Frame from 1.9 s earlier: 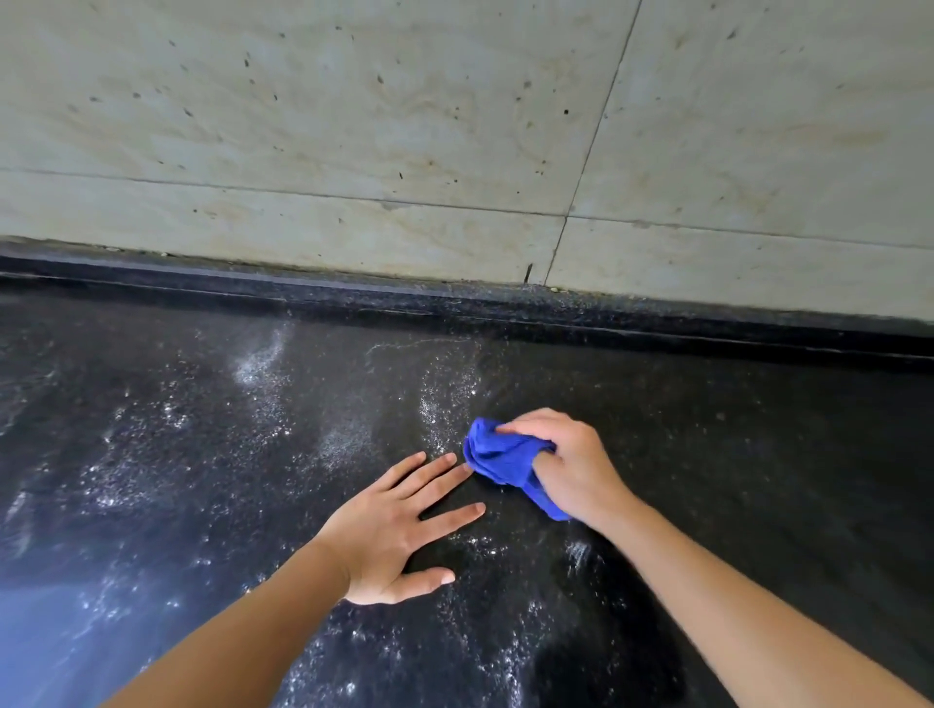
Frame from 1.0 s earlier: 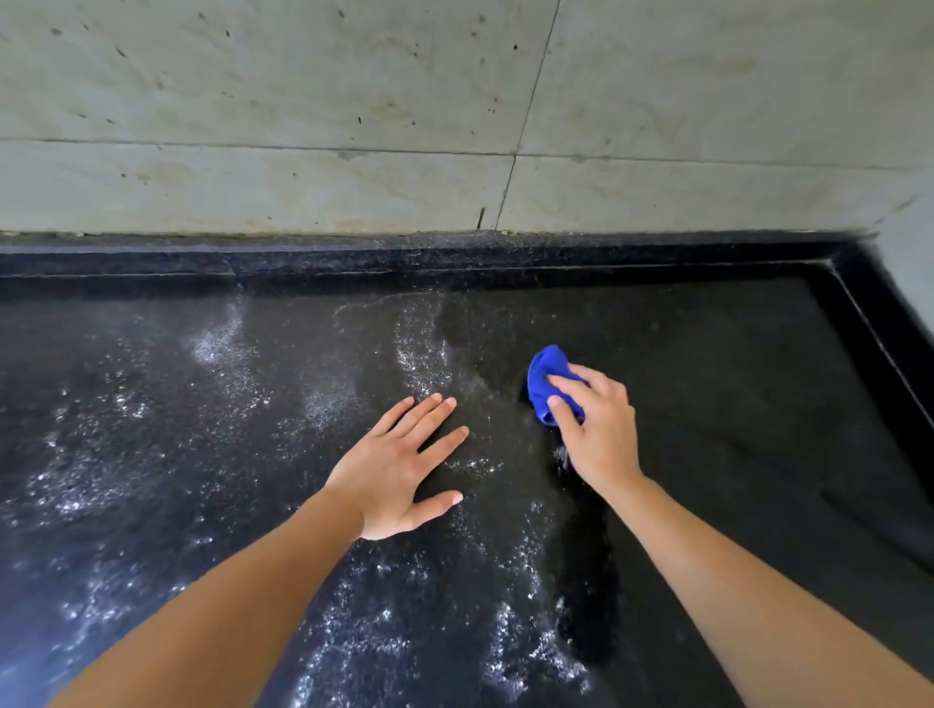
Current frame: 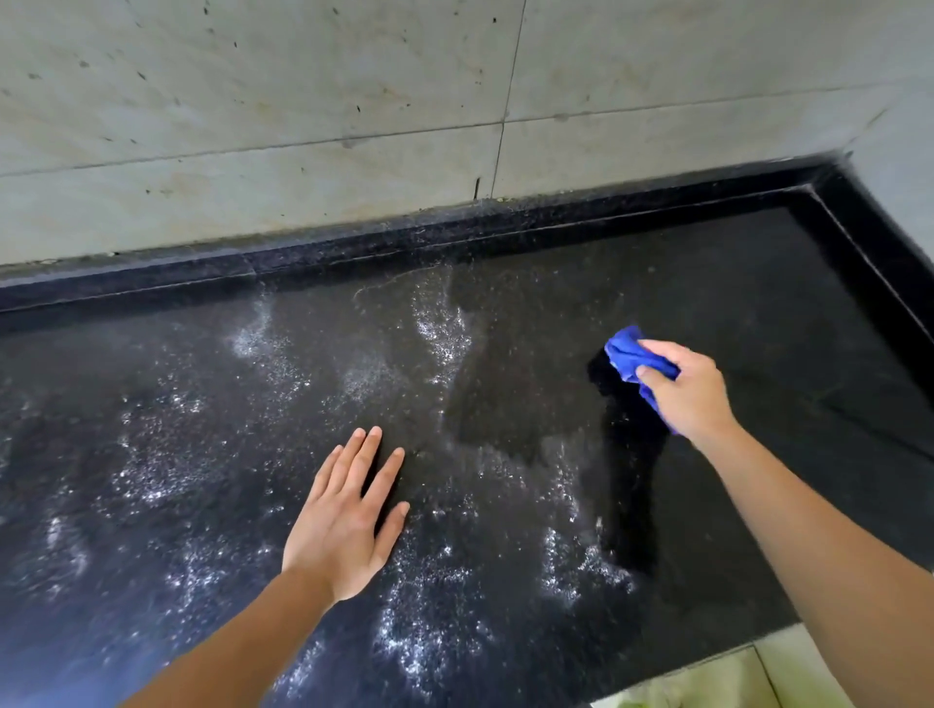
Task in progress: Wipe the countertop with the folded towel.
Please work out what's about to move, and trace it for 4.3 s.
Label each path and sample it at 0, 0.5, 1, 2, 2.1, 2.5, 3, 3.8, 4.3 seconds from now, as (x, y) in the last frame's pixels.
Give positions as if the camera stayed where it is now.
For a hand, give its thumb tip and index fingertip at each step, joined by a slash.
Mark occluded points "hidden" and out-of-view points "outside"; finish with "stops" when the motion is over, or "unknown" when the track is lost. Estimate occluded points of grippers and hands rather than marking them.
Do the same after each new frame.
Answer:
blue folded towel: (636, 362) (574, 487) (541, 568) (540, 620) (436, 653) (558, 498) (547, 423) (367, 446) (490, 318)
left hand: (402, 499)/(392, 452) (403, 499)/(392, 454) (398, 512)/(382, 472) (337, 644)/(323, 578) (336, 645)/(322, 579) (335, 642)/(324, 579) (245, 573)/(231, 526) (235, 547)/(218, 501) (237, 543)/(221, 500)
right hand: (645, 373)/(640, 345) (591, 489)/(569, 456) (565, 577)/(539, 549) (546, 672)/(551, 618) (446, 699)/(440, 644) (567, 531)/(573, 499) (546, 435)/(551, 417) (376, 473)/(383, 442) (492, 340)/(505, 324)

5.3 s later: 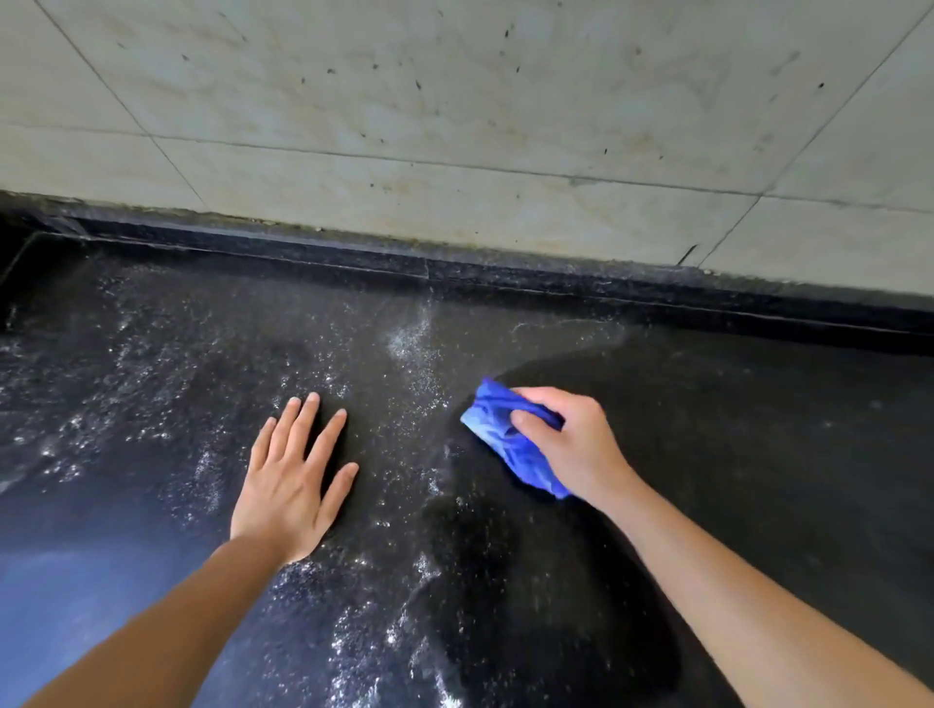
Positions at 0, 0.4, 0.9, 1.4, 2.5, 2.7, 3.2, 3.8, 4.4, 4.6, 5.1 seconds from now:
blue folded towel: (511, 431) (477, 351) (674, 300) (425, 282) (403, 395) (433, 411) (414, 523) (314, 612) (312, 669) (479, 588) outside
left hand: (349, 460)/(333, 416) (349, 460)/(334, 417) (347, 461)/(334, 419) (349, 463)/(337, 419) (349, 461)/(336, 419) (347, 462)/(335, 419) (273, 513)/(268, 471) (172, 606)/(180, 540) (168, 610)/(177, 542) (169, 609)/(176, 541) (74, 692)/(85, 610)
right hand: (520, 419)/(505, 397) (493, 374)/(488, 356) (668, 312)/(691, 297) (435, 300)/(432, 273) (439, 412)/(406, 386) (460, 407)/(414, 387) (444, 517)/(404, 498) (340, 603)/(306, 572) (339, 660)/(307, 620) (494, 628)/(494, 583) outside/(569, 670)

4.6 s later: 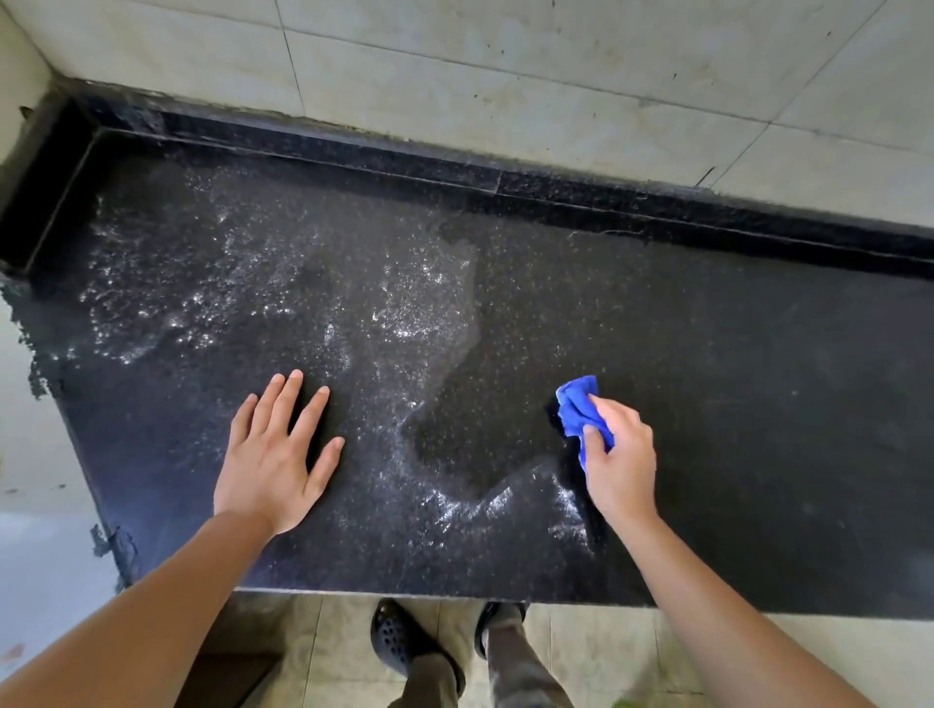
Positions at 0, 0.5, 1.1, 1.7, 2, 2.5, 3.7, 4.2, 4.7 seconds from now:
blue folded towel: (581, 410) (650, 481) (533, 484) (347, 553) (428, 400) (502, 338) (434, 269) (376, 306) (344, 287)
left hand: (335, 438)/(316, 395) (270, 497)/(247, 449) (261, 501)/(241, 449) (258, 501)/(242, 452) (254, 497)/(239, 451) (260, 423)/(243, 390) (275, 412)/(250, 373) stops
right hand: (600, 431)/(590, 408) (662, 484)/(652, 457) (551, 481)/(532, 452) (366, 558)/(346, 519) (441, 429)/(445, 397) (509, 329)/(502, 308) (447, 261)/(434, 239) (394, 294)/(369, 275) (365, 279)/(341, 258)

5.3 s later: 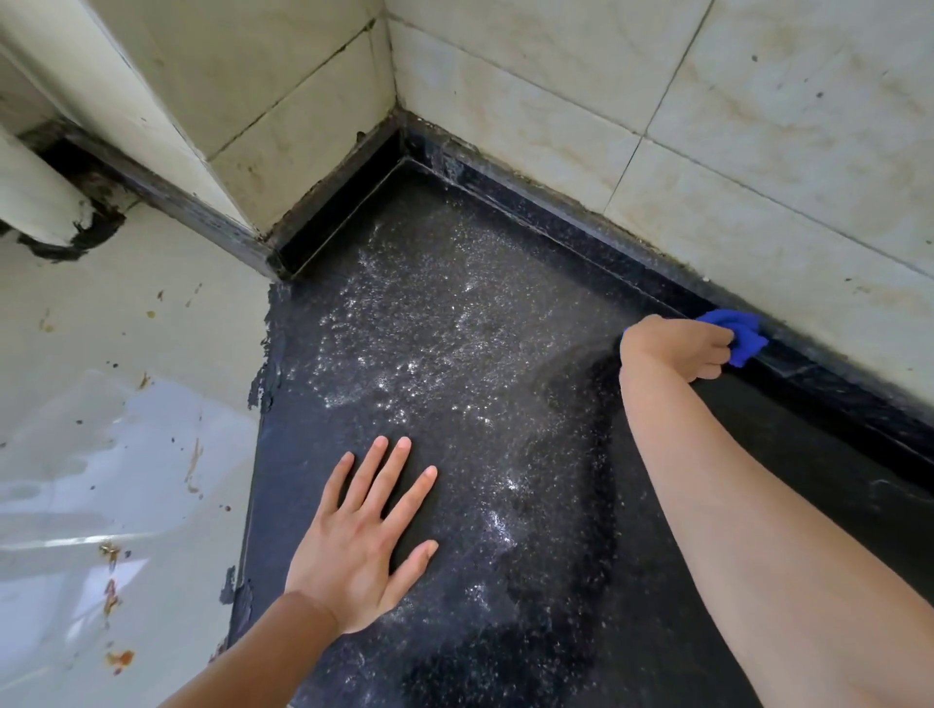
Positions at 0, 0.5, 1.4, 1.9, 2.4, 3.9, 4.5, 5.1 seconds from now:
blue folded towel: (734, 334) (549, 265) (518, 269) (509, 290) (582, 403) (343, 704) (332, 630) (358, 513)
left hand: (428, 537)/(423, 471) (429, 539)/(424, 472) (430, 538)/(425, 469) (429, 536)/(423, 468) (419, 527)/(412, 466) (278, 643)/(293, 576) (279, 643)/(291, 578) (283, 627)/(295, 583)
right hand: (660, 329)/(717, 333) (561, 300)/(546, 279) (533, 294)/(532, 268) (522, 307)/(517, 284) (595, 408)/(576, 388) outside/(350, 680) (364, 668)/(329, 622) (396, 534)/(362, 500)

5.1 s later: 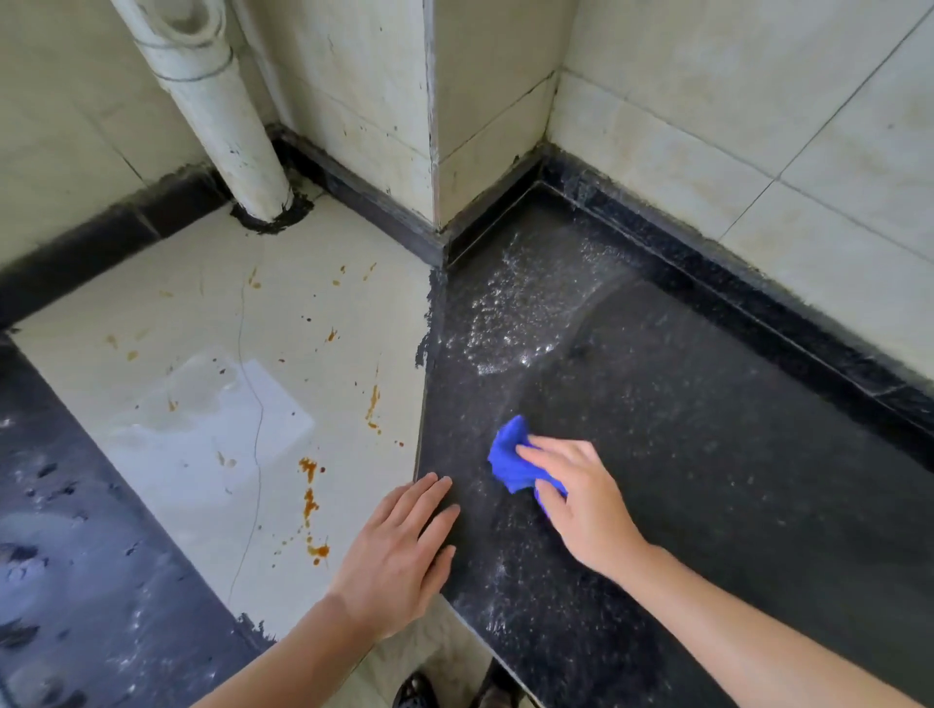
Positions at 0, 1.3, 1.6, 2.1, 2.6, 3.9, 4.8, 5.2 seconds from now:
blue folded towel: (515, 458) (571, 216) (614, 239) (579, 249) (529, 193) (602, 210) (492, 229) (479, 277)
left hand: (451, 543)/(451, 514) (472, 396)/(457, 365) stops
right hand: (548, 479)/(519, 448) (575, 238)/(577, 222) (631, 247)/(615, 229) (599, 246)/(581, 234) (546, 199)/(534, 189) (616, 214)/(607, 182) (489, 214)/(486, 198) (486, 298)/(477, 292)

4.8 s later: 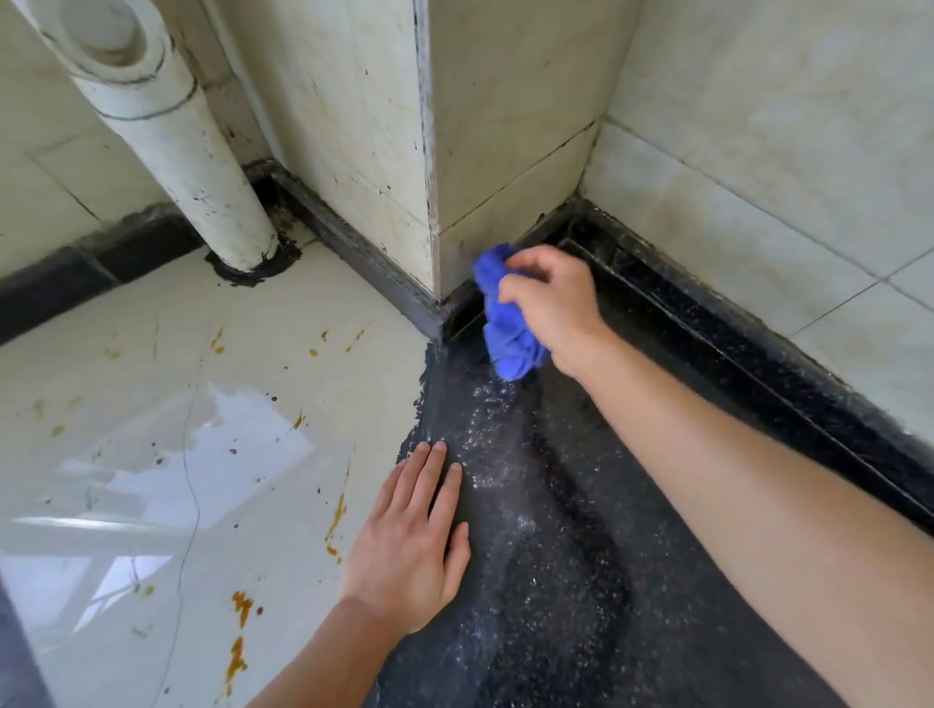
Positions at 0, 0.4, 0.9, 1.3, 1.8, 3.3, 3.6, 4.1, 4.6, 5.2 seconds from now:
blue folded towel: (505, 309) (485, 361) (527, 389) (555, 385) (524, 499) (476, 675) outside outside (352, 599) outside
left hand: (462, 523)/(450, 472) (461, 524)/(449, 472) (460, 522)/(446, 471) (449, 605)/(443, 561) (425, 668)/(423, 603) outside outside outside outside outside
right hand: (502, 290)/(499, 271) (492, 388)/(481, 378) (540, 410)/(532, 379) (551, 370)/(543, 343) (532, 476)/(487, 457) outside/(488, 679) outside outside (374, 646)/(363, 590) outside

